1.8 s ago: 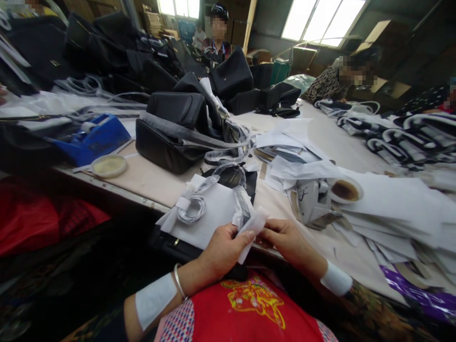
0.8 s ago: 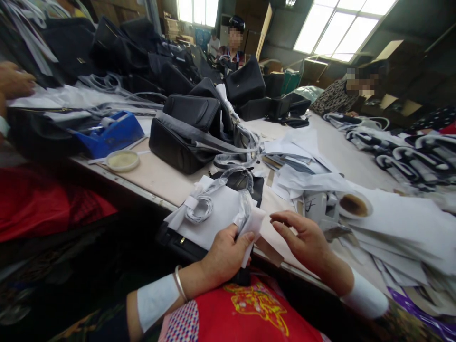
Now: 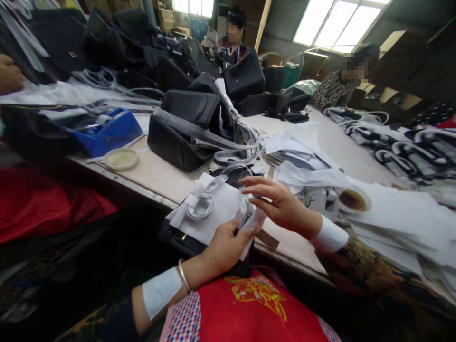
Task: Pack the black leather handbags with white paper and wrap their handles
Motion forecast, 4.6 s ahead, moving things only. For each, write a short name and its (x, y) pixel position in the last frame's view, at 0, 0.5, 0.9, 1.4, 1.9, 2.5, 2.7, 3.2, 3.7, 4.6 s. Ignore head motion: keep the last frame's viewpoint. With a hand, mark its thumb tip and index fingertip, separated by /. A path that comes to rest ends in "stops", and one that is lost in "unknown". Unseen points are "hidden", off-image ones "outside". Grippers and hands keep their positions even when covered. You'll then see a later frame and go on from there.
small white paper strip: (252, 226) (255, 229) (247, 227) (245, 223) (245, 230) (244, 239) (250, 234) (254, 226) (257, 222) (256, 220)
left hand: (253, 228)/(251, 238) (260, 230)/(254, 243) (258, 234)/(256, 243) (259, 225)/(251, 244) (256, 223)/(249, 245) (258, 232)/(255, 240) (258, 228)/(254, 242) (262, 226)/(255, 234) (262, 226)/(254, 235) (254, 228)/(257, 232)
right hand: (254, 201)/(243, 198) (266, 240)/(262, 243) (248, 223)/(249, 233) (246, 219)/(235, 217) (240, 224)/(248, 226) (255, 244)/(246, 227) (256, 251)/(253, 223) (357, 211)/(350, 214) unknown

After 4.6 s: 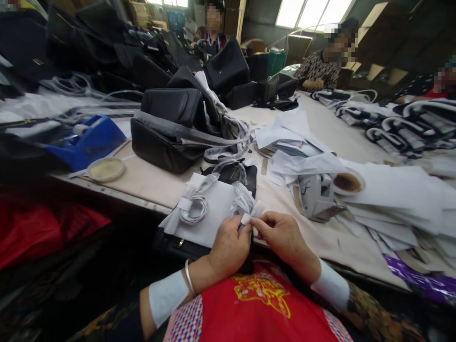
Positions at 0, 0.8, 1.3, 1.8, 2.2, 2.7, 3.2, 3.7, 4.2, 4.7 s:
left hand: (250, 224)/(253, 228) (252, 224)/(254, 234) (241, 213)/(250, 231) (246, 217)/(254, 233) (248, 219)/(254, 227) (248, 224)/(252, 229) (247, 226)/(250, 230) (248, 224)/(251, 230) (252, 222)/(254, 232) (249, 219)/(252, 231)
right hand: (252, 221)/(256, 234) (248, 219)/(254, 214) (244, 218)/(252, 213) (248, 218)/(252, 214) (259, 211)/(261, 216) (251, 224)/(251, 233) (246, 219)/(257, 231) (253, 225)/(254, 229) (252, 223)/(257, 228) (253, 219)/(250, 224)

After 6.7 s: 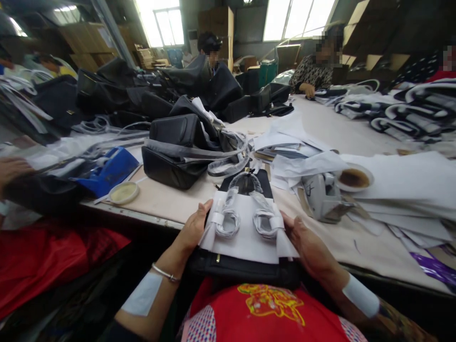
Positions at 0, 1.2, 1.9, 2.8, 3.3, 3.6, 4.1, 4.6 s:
black leather handbag with gold clasp: (244, 237) (245, 236) (250, 241) (202, 195) (254, 228) stops
small white paper strip: (281, 233) (273, 229) (290, 240) (233, 207) hidden hidden hidden hidden
left hand: (204, 203)/(215, 202) (218, 203)/(223, 190) (214, 215)/(221, 228) (231, 182)/(226, 176) (239, 197)/(231, 190) (233, 220)/(230, 204) (237, 179)/(239, 168) unknown
right hand: (294, 215)/(274, 212) (275, 221)/(271, 199) (284, 220)/(272, 228) (287, 214)/(265, 213) (321, 223)/(305, 212) (302, 202)/(287, 191) (287, 211)/(280, 198) (284, 221)/(276, 208)

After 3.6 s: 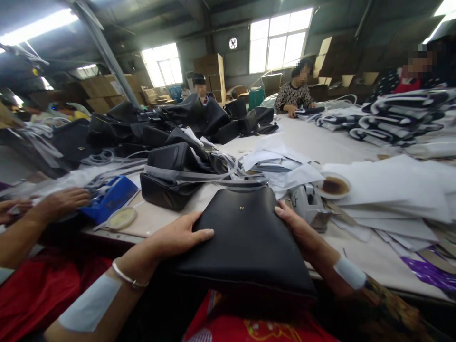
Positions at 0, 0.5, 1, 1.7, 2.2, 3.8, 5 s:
black leather handbag with gold clasp: (242, 242) (248, 245) (245, 246) (247, 238) (245, 238) (245, 231) (243, 212)
crumpled white tissue paper: (296, 177) (296, 177) (296, 177) (296, 177) (283, 179) (278, 176) (278, 173)
left hand: (214, 236)/(214, 221) (224, 197)/(226, 187) unknown
right hand: (275, 213)/(267, 204) (266, 224)/(261, 211) (266, 233)/(260, 221) (258, 233)/(254, 215) (293, 190)/(286, 180) (292, 182)/(290, 180) (276, 142)/(278, 143)

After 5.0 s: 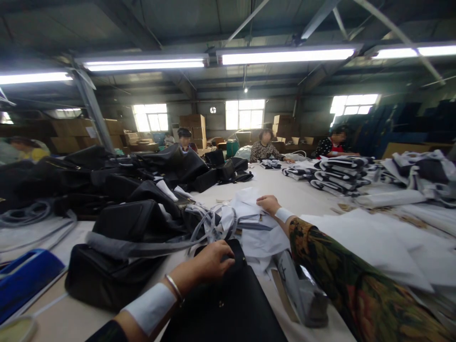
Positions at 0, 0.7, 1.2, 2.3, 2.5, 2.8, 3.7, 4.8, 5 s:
black leather handbag with gold clasp: (224, 304) (228, 307) (226, 303) outside stops
crumpled white tissue paper: (264, 240) (264, 240) (264, 240) (258, 241) (258, 242) (257, 239) (254, 243) (270, 246) (272, 247)
white paper sheet: hidden hidden hidden (268, 200) (268, 200) (268, 200) (261, 212) (202, 257) (183, 262)
left hand: (234, 262)/(236, 261) (237, 293)/(241, 283) (236, 250)/(233, 233) (234, 258)/(238, 252) (234, 257)/(238, 251) (233, 257)/(237, 251) (226, 254)/(228, 253) (177, 243)/(202, 255) (184, 245)/(191, 249)
right hand: (255, 197)/(258, 197) (260, 199)/(263, 197) (248, 215)/(247, 216) (273, 209)/(273, 201) (273, 208)/(273, 202) (277, 209)/(278, 205) (285, 216)/(275, 219) (220, 261)/(217, 262) (204, 307)/(205, 314)

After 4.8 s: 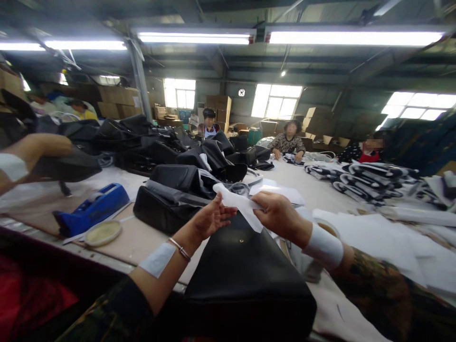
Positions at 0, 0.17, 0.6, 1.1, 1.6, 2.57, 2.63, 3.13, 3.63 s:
white paper sheet: (240, 203) (226, 204) (238, 212) (246, 205) (243, 235) (249, 247) (249, 247) (243, 244) (239, 245)
left hand: (224, 191)/(237, 206) (226, 195)/(228, 200) (217, 198)/(221, 197) (220, 190)/(218, 190) (224, 233)/(221, 228) (256, 251)/(255, 238) (256, 251)/(255, 237) (257, 252)/(255, 233) unknown
right hand: (253, 208)/(251, 209) (242, 229)/(242, 233) (270, 225)/(263, 223) (282, 197)/(272, 191) (277, 249)/(266, 252) (283, 261)/(270, 264) (282, 263)/(268, 259) (247, 247)/(245, 234) (248, 253)/(249, 234)

